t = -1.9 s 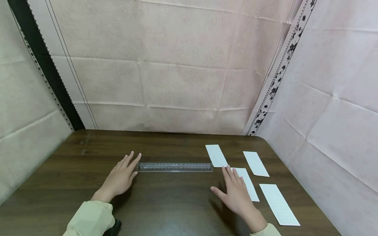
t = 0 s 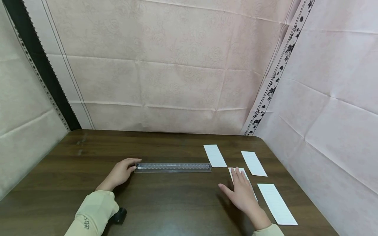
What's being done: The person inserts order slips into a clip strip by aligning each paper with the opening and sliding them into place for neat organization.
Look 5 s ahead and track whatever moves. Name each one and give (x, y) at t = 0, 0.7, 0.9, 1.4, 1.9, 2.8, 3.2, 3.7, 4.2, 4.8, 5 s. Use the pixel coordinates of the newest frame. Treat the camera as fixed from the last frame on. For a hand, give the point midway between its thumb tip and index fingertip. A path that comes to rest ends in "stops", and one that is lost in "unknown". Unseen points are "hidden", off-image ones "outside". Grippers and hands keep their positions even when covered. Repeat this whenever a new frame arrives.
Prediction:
white paper order slip: (244, 182) (244, 182) (244, 182) (244, 182) (241, 184) (239, 184) (240, 177) (239, 174) (237, 173) (235, 172) (232, 171)
right hand: (225, 176) (234, 177) (237, 178) (240, 183) (239, 188) (238, 187) (241, 181) (241, 177) (239, 176) (237, 174) (235, 174)

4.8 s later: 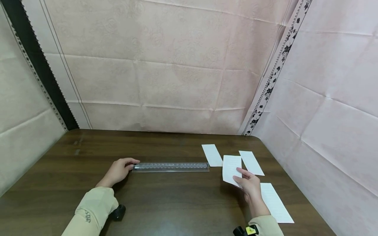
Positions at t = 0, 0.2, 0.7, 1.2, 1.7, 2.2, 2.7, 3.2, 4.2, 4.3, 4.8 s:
white paper order slip: (232, 170) (230, 170) (227, 170) (224, 171) (221, 170) (218, 169) (215, 169) (210, 168) (206, 170) (204, 170) (201, 170)
right hand: (234, 173) (232, 174) (229, 172) (226, 172) (223, 172) (220, 171) (216, 171) (212, 170) (207, 172) (206, 173) (202, 172)

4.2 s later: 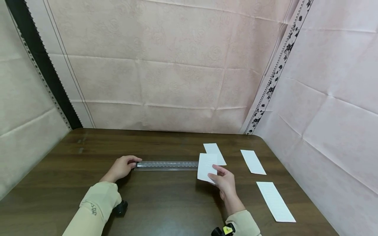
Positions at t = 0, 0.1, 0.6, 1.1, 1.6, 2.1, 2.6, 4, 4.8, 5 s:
white paper order slip: (207, 168) (206, 169) (202, 168) (198, 168) (195, 168) (193, 168) (192, 169) (186, 169) (183, 170) (182, 168)
right hand: (208, 171) (207, 172) (203, 171) (200, 171) (196, 171) (194, 171) (193, 172) (188, 172) (184, 172) (183, 171)

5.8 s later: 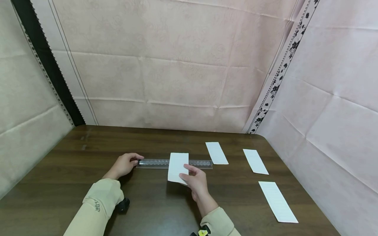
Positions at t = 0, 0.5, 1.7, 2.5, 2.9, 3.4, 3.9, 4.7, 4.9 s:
white paper order slip: (178, 168) (175, 169) (168, 171) (164, 171) (162, 173) (159, 174) (156, 175) (150, 177) (149, 177)
right hand: (180, 171) (177, 172) (169, 174) (166, 174) (164, 176) (160, 177) (157, 178) (152, 180) (151, 180)

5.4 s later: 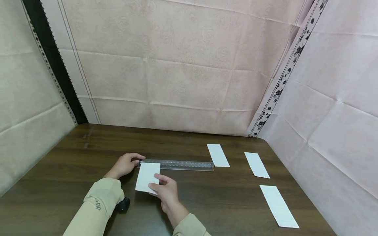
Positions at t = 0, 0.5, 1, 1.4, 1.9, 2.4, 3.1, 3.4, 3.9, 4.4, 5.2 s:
white paper order slip: (148, 178) (146, 178) (145, 179) (143, 178) (143, 177) (145, 176) (146, 175) (148, 174) (152, 174) (155, 174) (158, 173)
right hand: (149, 180) (147, 181) (146, 181) (144, 181) (145, 180) (146, 180) (148, 178) (149, 178) (153, 178) (156, 178) (159, 178)

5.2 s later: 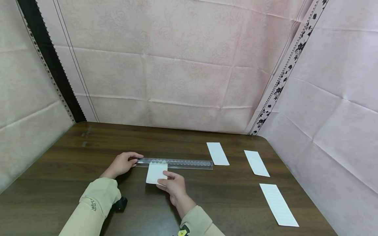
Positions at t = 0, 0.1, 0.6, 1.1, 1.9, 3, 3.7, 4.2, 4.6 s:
white paper order slip: (157, 172) (158, 172) (159, 172) (160, 173) (164, 173) (167, 173) (170, 173) (172, 173) (174, 173)
right hand: (158, 177) (158, 177) (160, 177) (162, 177) (165, 178) (169, 178) (172, 178) (173, 178) (175, 178)

